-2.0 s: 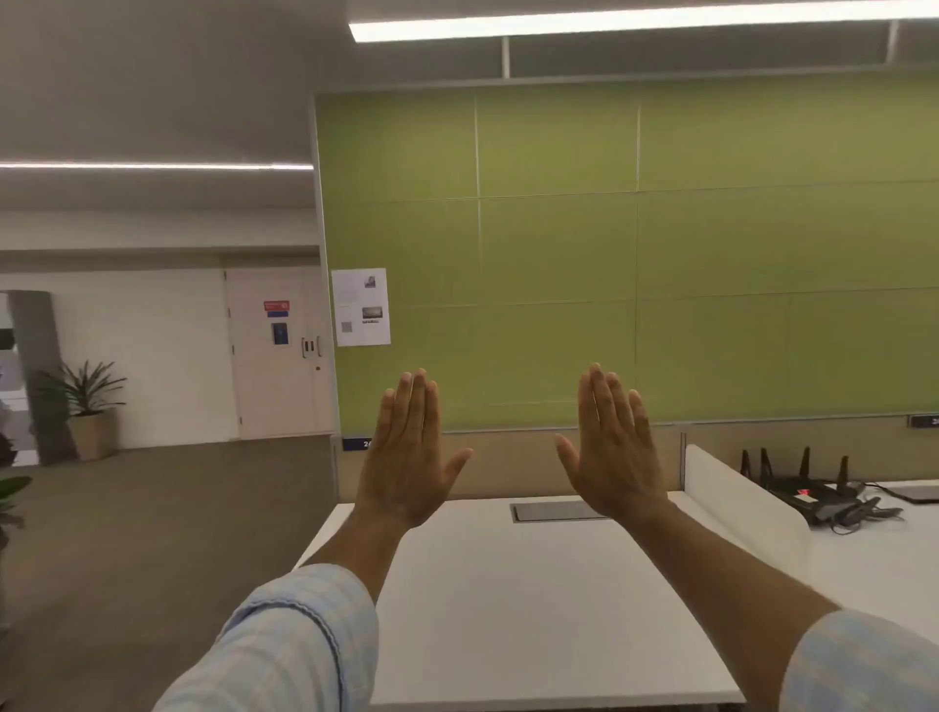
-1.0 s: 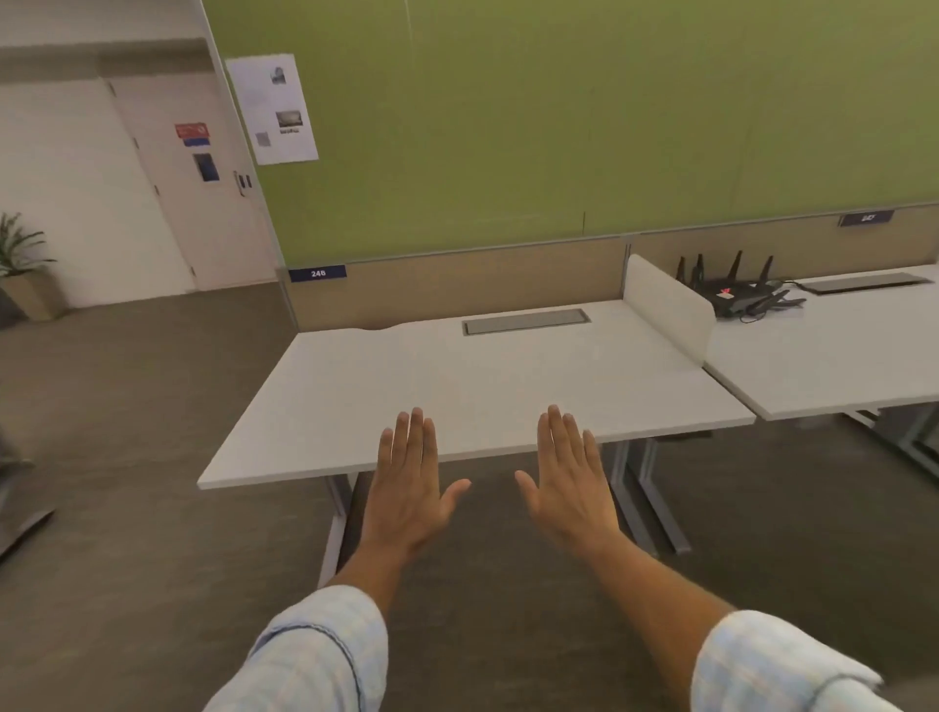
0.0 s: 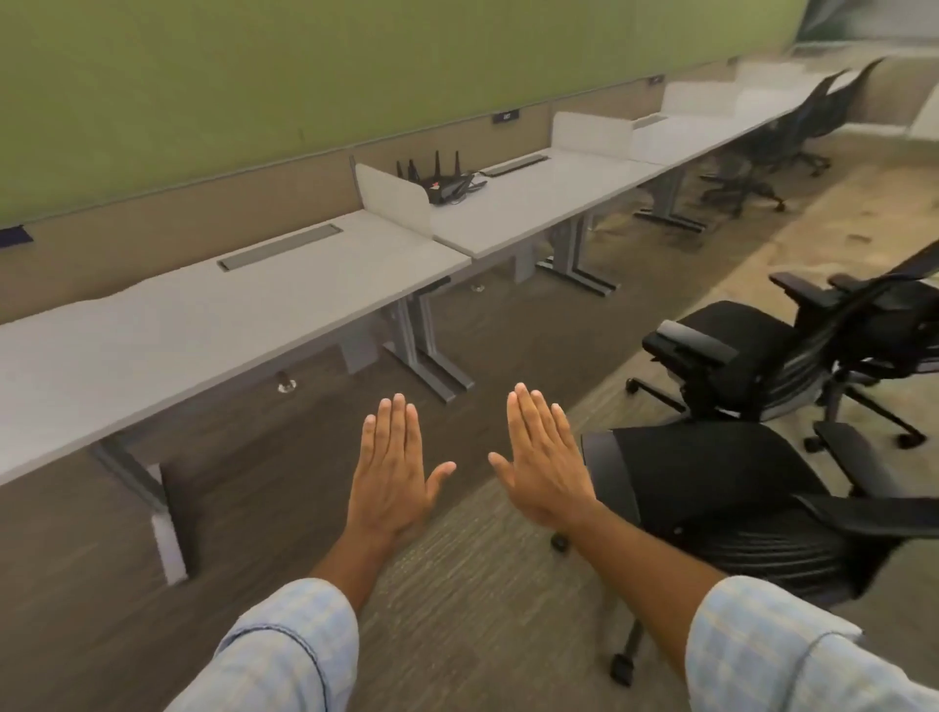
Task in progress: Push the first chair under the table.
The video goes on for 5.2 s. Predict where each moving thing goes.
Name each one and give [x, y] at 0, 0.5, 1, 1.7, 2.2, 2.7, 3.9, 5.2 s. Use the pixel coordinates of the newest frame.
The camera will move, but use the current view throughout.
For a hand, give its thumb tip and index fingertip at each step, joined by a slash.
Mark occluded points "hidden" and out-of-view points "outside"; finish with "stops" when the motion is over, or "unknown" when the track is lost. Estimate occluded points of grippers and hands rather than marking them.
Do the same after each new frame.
black mesh-back office chair: [734, 514] [734, 514] [734, 514] [734, 528] [707, 524] [645, 508] [437, 480] [336, 420]
left hand: [450, 463]/[405, 410] [690, 472]/[633, 403] outside/[903, 437] [905, 534]/[856, 502] [826, 523]/[786, 490] [700, 490]/[673, 457] [403, 442]/[377, 432] [273, 339]/[259, 340]
right hand: [496, 452]/[518, 396] [725, 464]/[758, 399] outside outside [926, 507]/[932, 474] [788, 471]/[796, 440] [463, 413]/[470, 386] [337, 313]/[349, 305]

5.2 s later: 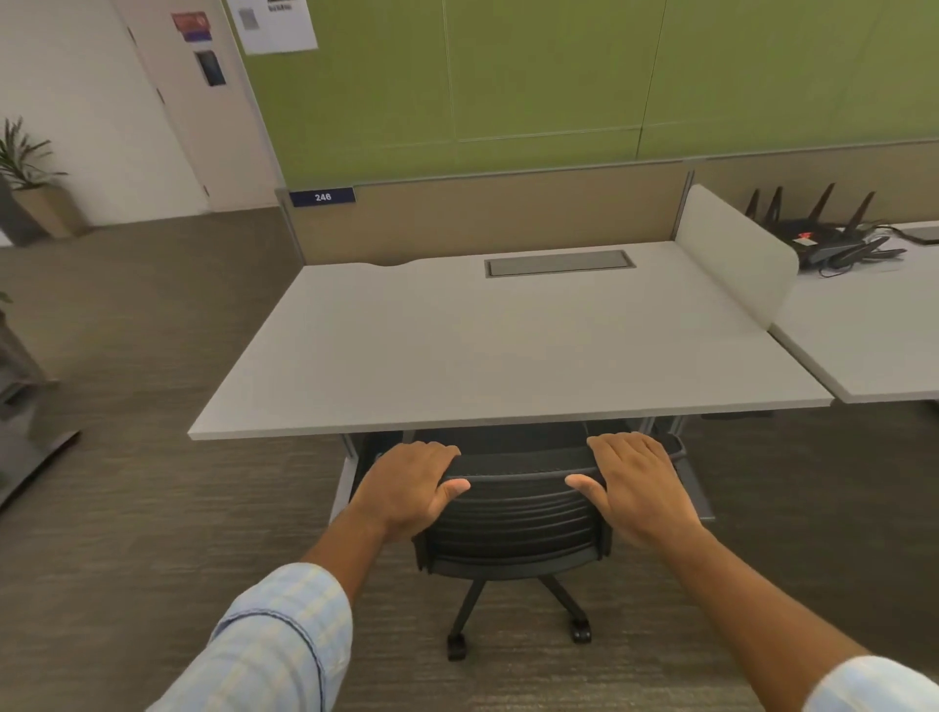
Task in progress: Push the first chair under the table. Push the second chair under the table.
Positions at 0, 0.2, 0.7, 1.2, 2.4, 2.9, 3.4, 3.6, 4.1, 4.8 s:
black mesh-back office chair: [514, 514] [509, 504] [508, 492] [540, 485] stops
left hand: [465, 478]/[454, 453] [465, 454]/[455, 435] [466, 440]/[452, 420] [538, 542]/[488, 475] unknown
right hand: [572, 471]/[596, 451] [567, 447]/[590, 430] [563, 434]/[585, 413] [621, 537]/[650, 474] unknown

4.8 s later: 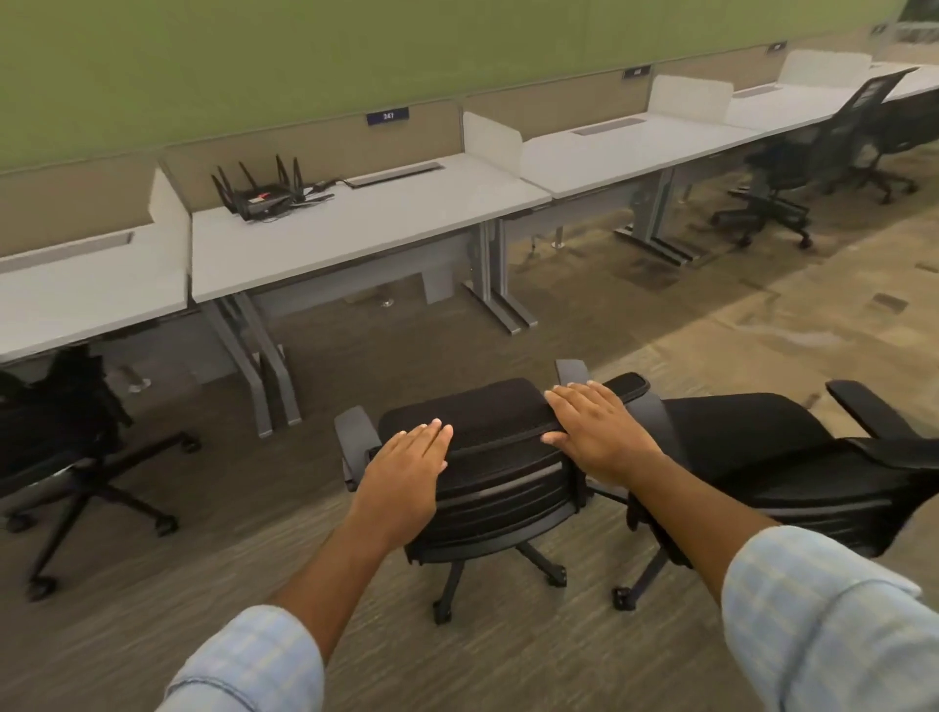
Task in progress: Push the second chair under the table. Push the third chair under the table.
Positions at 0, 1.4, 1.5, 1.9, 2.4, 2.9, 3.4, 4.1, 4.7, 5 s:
black mesh-back office chair: [484, 477] [432, 358] [430, 356] [427, 333] [426, 312] [421, 308] [417, 306] [412, 290] stops
left hand: [435, 459]/[444, 421] [390, 280]/[387, 272] [387, 273]/[383, 265] [389, 245]/[382, 238] [392, 223]/[384, 218] [389, 213]/[381, 211] [394, 214]/[377, 212] [419, 253]/[401, 239] [481, 302]/[468, 275] [537, 317]/[525, 286]
right hand: [545, 434]/[551, 393] [448, 272]/[458, 261] [443, 265]/[455, 256] [436, 234]/[447, 233] [432, 208]/[439, 210] [429, 205]/[434, 200] [429, 208]/[438, 195] [448, 247]/[463, 230] [510, 305]/[539, 285] [571, 314]/[604, 289]

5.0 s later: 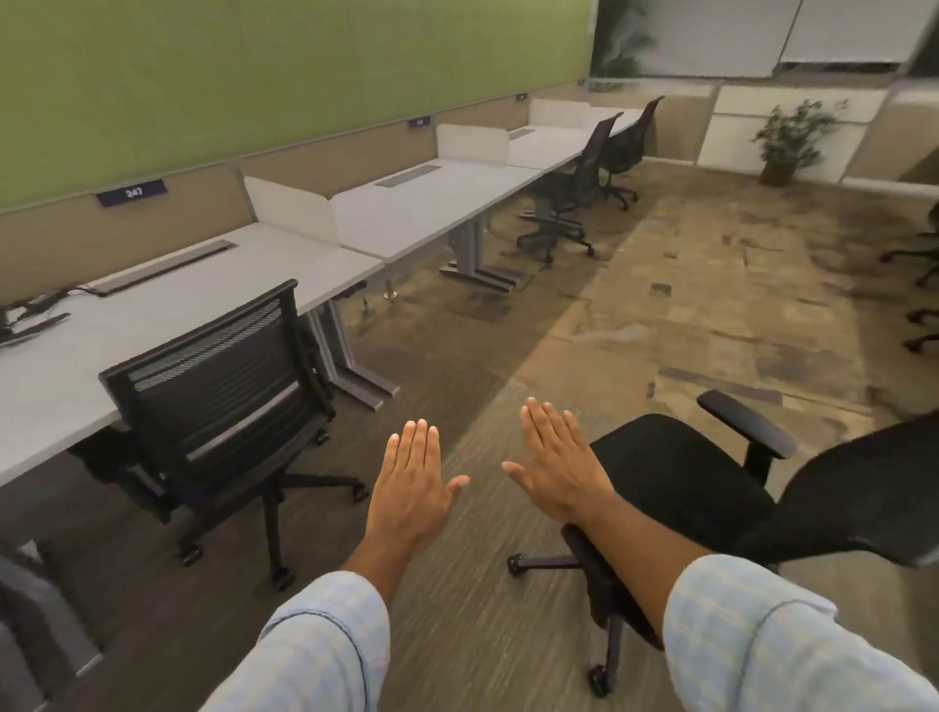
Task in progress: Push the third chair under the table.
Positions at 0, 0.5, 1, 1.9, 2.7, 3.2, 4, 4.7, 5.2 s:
black mesh-back office chair: [734, 514] [734, 514] [768, 557] [734, 530] [653, 454] [613, 393] [575, 332] [546, 298] [524, 275]
left hand: [464, 476]/[429, 430] [732, 496]/[659, 435] outside/[911, 480] [879, 523]/[893, 471] [709, 394]/[698, 371] [643, 326]/[634, 312] [603, 249]/[580, 251] [567, 210]/[549, 217] [545, 191]/[530, 200]
right hand: [506, 459]/[529, 408] [760, 471]/[769, 405] outside outside/[915, 429] [767, 376]/[747, 353] [703, 317]/[695, 300] [634, 246]/[629, 247] [590, 210]/[583, 206] [561, 192]/[555, 188]

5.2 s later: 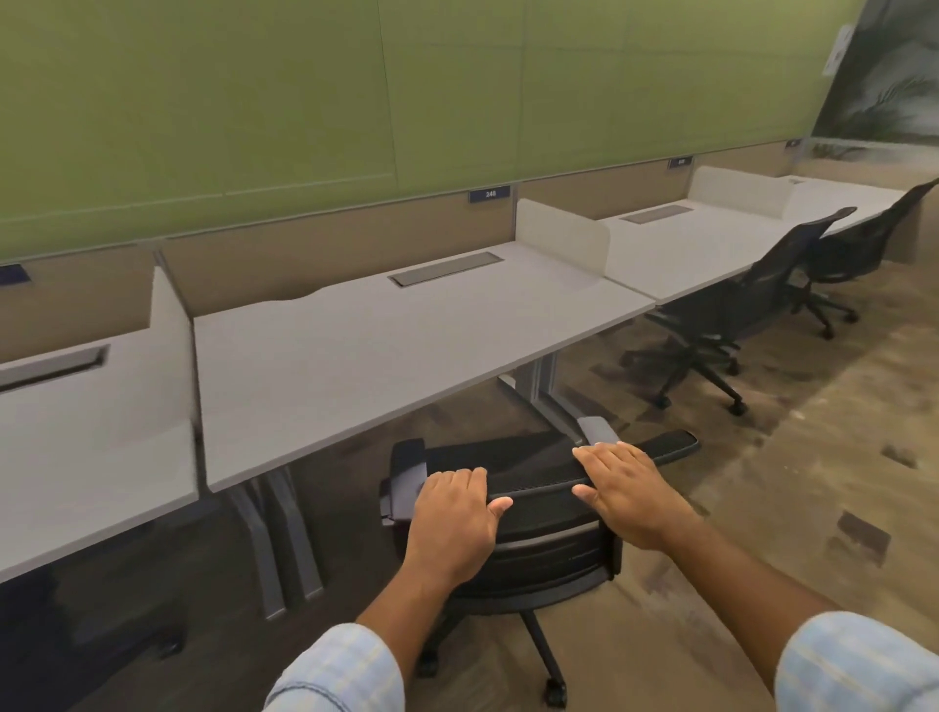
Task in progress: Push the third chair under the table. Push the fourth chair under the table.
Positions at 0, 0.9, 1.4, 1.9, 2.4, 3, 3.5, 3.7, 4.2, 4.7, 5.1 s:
black mesh-back office chair: [525, 529] [532, 406] [534, 380] [527, 371] [525, 374] [487, 442] stops
left hand: [508, 496]/[481, 484] [517, 371]/[493, 374] [510, 350]/[488, 358] [505, 343]/[483, 347] [498, 347]/[477, 345] [433, 437]/[395, 410] [220, 637]/[147, 614] outside outside outside outside
right hand: [576, 487]/[575, 451] [560, 355]/[553, 347] [549, 336]/[543, 331] [543, 331]/[536, 323] [528, 343]/[532, 324] [459, 403]/[465, 363] [270, 567]/[276, 495] [140, 681]/[151, 586] outside outside outside

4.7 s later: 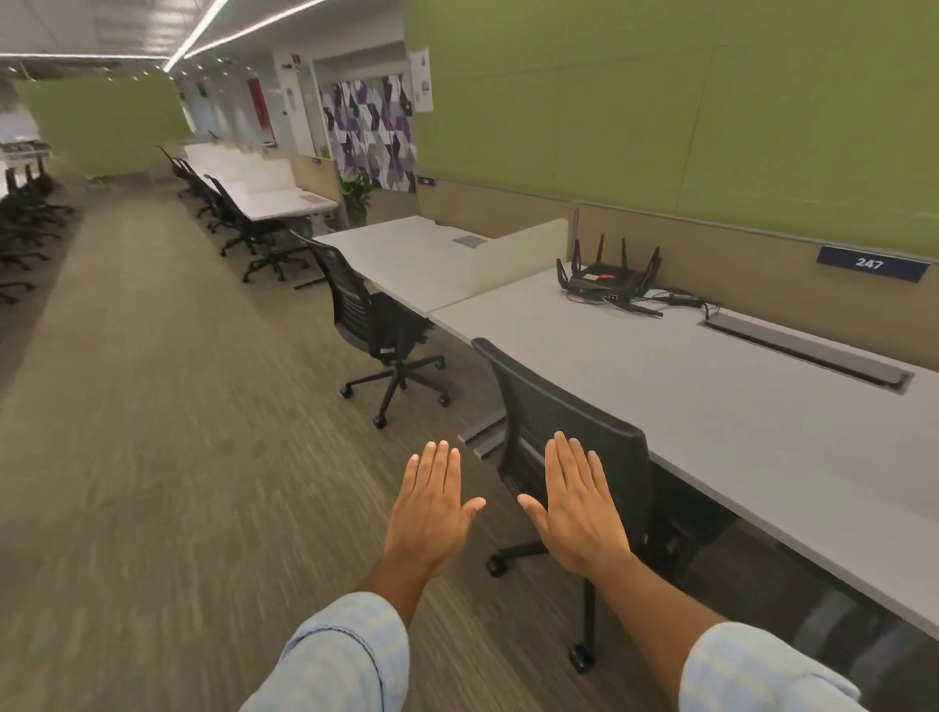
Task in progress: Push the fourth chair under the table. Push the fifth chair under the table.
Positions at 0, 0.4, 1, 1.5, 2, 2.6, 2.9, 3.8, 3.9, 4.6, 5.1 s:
black mesh-back office chair: [575, 455] [575, 455] [575, 455] [569, 479] [579, 477] [589, 477] [588, 478] [656, 511] [656, 511] [656, 511] hidden
left hand: [480, 491]/[451, 444] [490, 409]/[469, 376] [502, 362]/[503, 334] [502, 365]/[513, 346] [518, 364]/[527, 348] [526, 364]/[535, 351] [526, 363]/[533, 350] [434, 375]/[434, 349] [414, 368]/[413, 343] [266, 329]/[261, 309] [228, 308]/[226, 296]
right hand: [522, 488]/[552, 439] [527, 420]/[558, 383] [544, 402]/[584, 385] [563, 404]/[600, 390] [582, 401]/[619, 392] [586, 398]/[628, 393] [585, 399]/[626, 394] [466, 376]/[496, 357] [442, 369]/[471, 351] [289, 324]/[315, 307] [253, 305]/[273, 289]

